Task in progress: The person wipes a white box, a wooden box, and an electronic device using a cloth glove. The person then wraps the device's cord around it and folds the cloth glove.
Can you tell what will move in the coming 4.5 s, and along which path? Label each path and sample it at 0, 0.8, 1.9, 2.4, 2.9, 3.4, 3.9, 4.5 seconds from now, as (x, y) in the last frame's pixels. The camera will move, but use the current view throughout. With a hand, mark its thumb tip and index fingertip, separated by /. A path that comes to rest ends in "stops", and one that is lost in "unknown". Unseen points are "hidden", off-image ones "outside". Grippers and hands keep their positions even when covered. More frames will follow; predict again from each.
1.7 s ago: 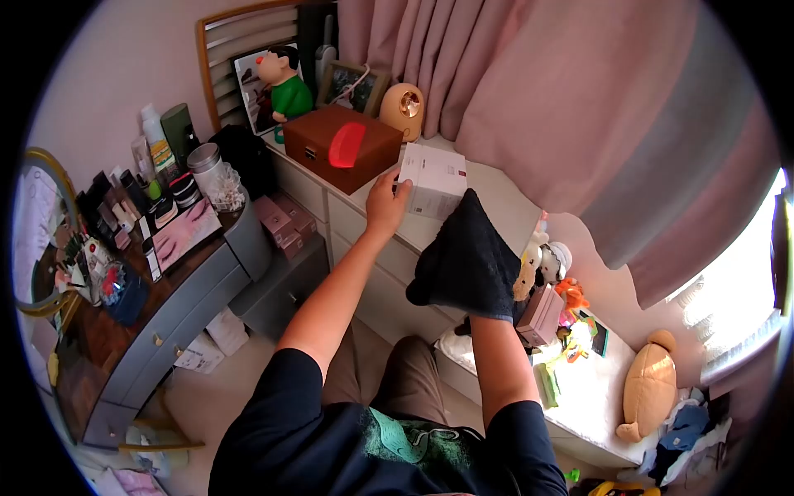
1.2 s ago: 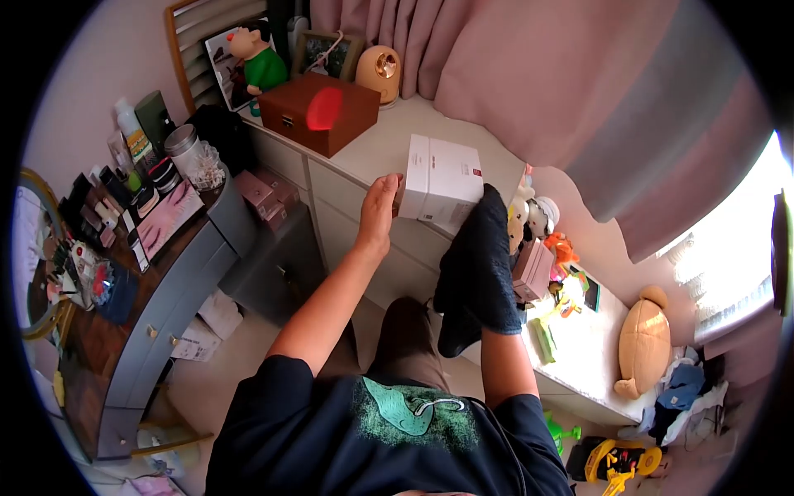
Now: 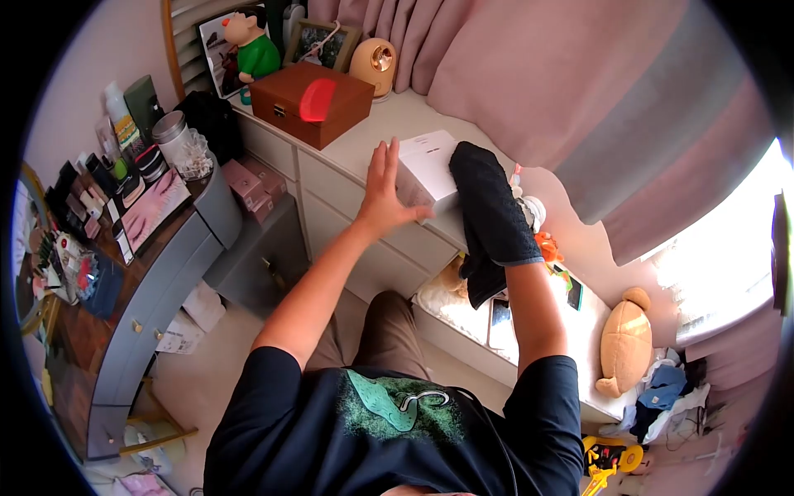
white cardboard box: (427, 170) (414, 171) (453, 159) (435, 154) (443, 143) (448, 139) (455, 165) (431, 164)
left hand: (433, 211)/(393, 135) (431, 204)/(399, 126) (445, 207)/(419, 125) (433, 202)/(417, 117) (450, 193)/(441, 111) (435, 171)/(432, 108) (457, 187)/(428, 107) (454, 182)/(430, 100)
right hand: (469, 180)/(461, 163) (435, 166)/(425, 147) (524, 161)/(521, 153) (515, 155)/(517, 145) (513, 150)/(520, 137) (507, 159)/(519, 145) (493, 199)/(506, 171) (484, 169)/(488, 133)

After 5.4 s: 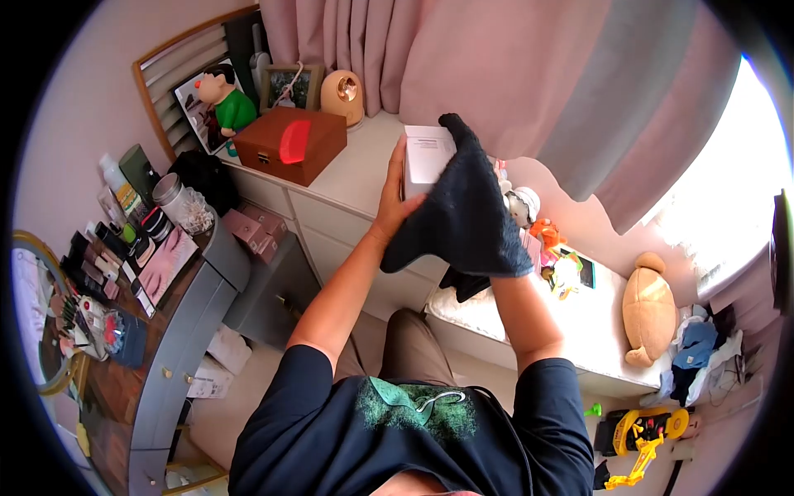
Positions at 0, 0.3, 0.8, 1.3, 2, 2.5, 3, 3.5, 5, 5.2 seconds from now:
white cardboard box: (428, 159) (389, 196) (329, 234) (363, 239) (336, 297) (335, 286) (346, 279) (362, 336) (352, 295) (345, 307)
left hand: (440, 192)/(404, 134) (344, 187)/(373, 140) (286, 235)/(307, 176) (323, 264)/(294, 198) (324, 320)/(321, 275) (325, 306)/(310, 264) (341, 298)/(294, 251) (338, 319)/(318, 252) (352, 323)/(292, 276) (351, 321)/(310, 278)
right hand: (454, 204)/(467, 161) (418, 271)/(435, 218) (368, 281)/(398, 219) (394, 277)/(405, 239) (386, 248)/(384, 216) (380, 259)/(378, 225) (392, 277)/(386, 247) (385, 329)/(375, 290) (413, 278)/(406, 242) (368, 283)/(369, 244)

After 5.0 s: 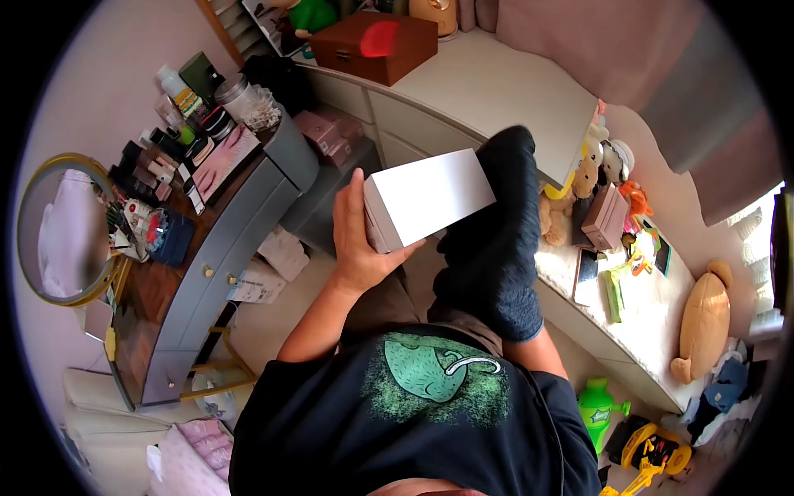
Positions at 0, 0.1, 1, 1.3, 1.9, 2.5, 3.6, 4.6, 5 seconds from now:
white cardboard box: (427, 198) (415, 211) (419, 213) (415, 206) (406, 192) (378, 183) (381, 233) (366, 204) (365, 208)
left hand: (419, 234)/(357, 164) (419, 232)/(379, 169) (408, 247)/(354, 185) (411, 241)/(358, 179) (416, 226)/(358, 168) (397, 221)/(348, 169) (330, 209)/(385, 197) (328, 206)/(360, 182) (321, 217)/(362, 185)
right hand: (505, 188)/(500, 147) (448, 188)/(456, 142) (493, 192)/(497, 162) (480, 207)/(475, 184) (445, 197)/(452, 167) (434, 184)/(438, 146) (417, 205)/(413, 162) (387, 211)/(393, 188) (390, 208)/(395, 186)

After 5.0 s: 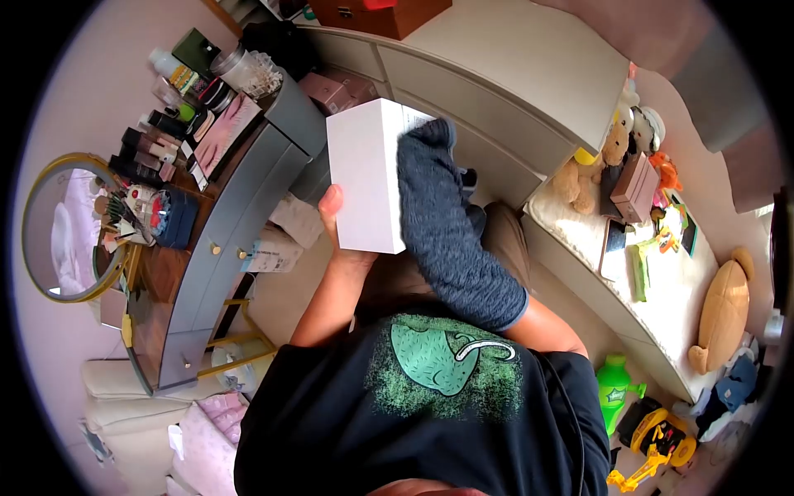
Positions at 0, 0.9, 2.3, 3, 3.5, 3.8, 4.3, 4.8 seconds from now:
white cardboard box: (375, 174) (428, 140) (428, 206) (603, 233) (626, 228) (608, 220) stops
left hand: (324, 186)/(371, 148) (401, 158)/(355, 134) (393, 230)/(370, 155) (555, 238)/(548, 152) (612, 234)/(621, 200) (586, 229)/(603, 195) (600, 219)/(619, 200) (443, 80)/(445, 66)
right hand: (402, 174)/(408, 148) (509, 114)/(487, 90) (468, 137)/(459, 103) unknown

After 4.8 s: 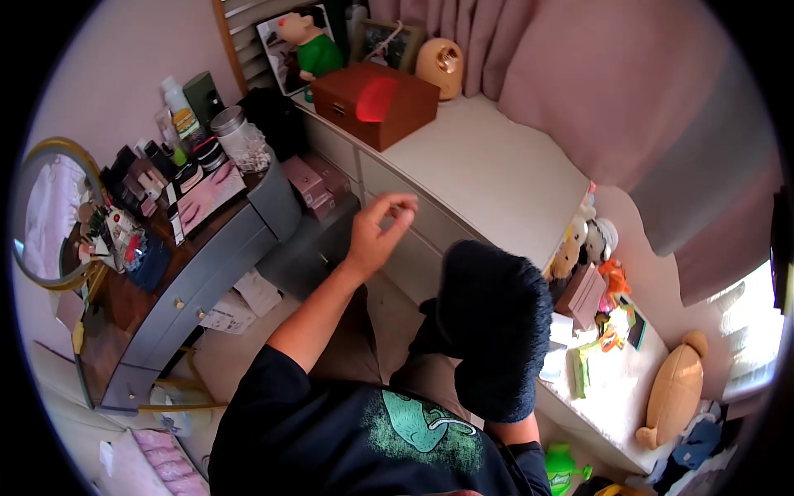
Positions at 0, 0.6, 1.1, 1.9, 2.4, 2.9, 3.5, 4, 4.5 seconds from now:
red comb: (375, 98) (354, 104) (207, 204) (223, 185) (214, 194) stops
brown wooden box: (375, 104) (375, 104) (375, 104) (375, 104) (375, 104) (375, 104) (383, 113) (437, 147) (455, 153)
left hand: (413, 211)/(418, 198) (349, 117)/(354, 129) (190, 241)/(199, 241) (187, 193)/(184, 196) (224, 183)/(220, 167) (354, 129)/(350, 121) (366, 115)/(346, 113) (445, 191)/(408, 152) (405, 141)/(374, 110)
right hand: (513, 283)/(490, 257) (478, 250)/(464, 226) (424, 265)/(414, 246) (403, 266)/(396, 249) (427, 256)/(423, 237) (449, 114)/(453, 105) (434, 96)/(440, 90) (505, 147)/(509, 128) (630, 153)/(631, 122)

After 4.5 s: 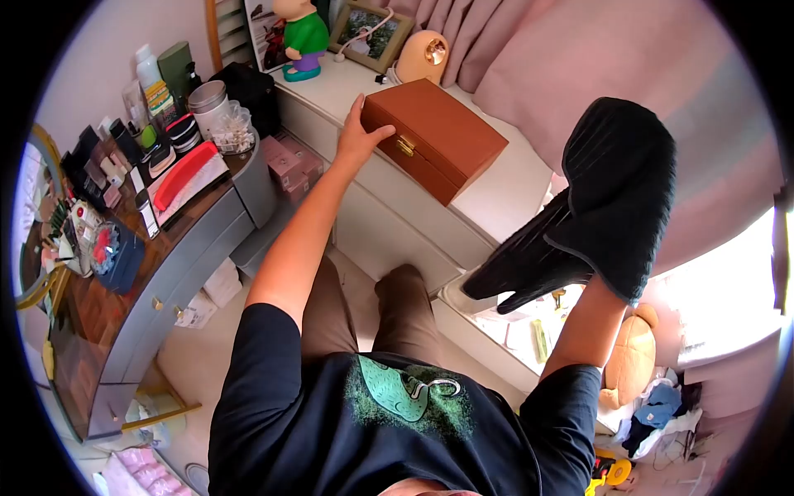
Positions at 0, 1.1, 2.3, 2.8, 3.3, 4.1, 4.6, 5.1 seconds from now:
brown wooden box: (433, 138) (448, 149) (444, 142) (454, 153) (453, 153) (453, 142) (445, 151) (451, 120)
left hand: (393, 125)/(362, 92) (429, 159)/(404, 116) (412, 132)/(406, 108) (411, 132)/(405, 113) (411, 131)/(407, 108) (427, 163)/(415, 123) (431, 161)/(411, 117) (427, 157)/(418, 107)
right hand: (618, 166)/(618, 141) (453, 129)/(452, 111) (471, 157)/(468, 135) (448, 142)/(446, 120) (485, 153)/(483, 128) (450, 157)/(451, 126) (469, 147)/(472, 112) (497, 148)/(505, 124)

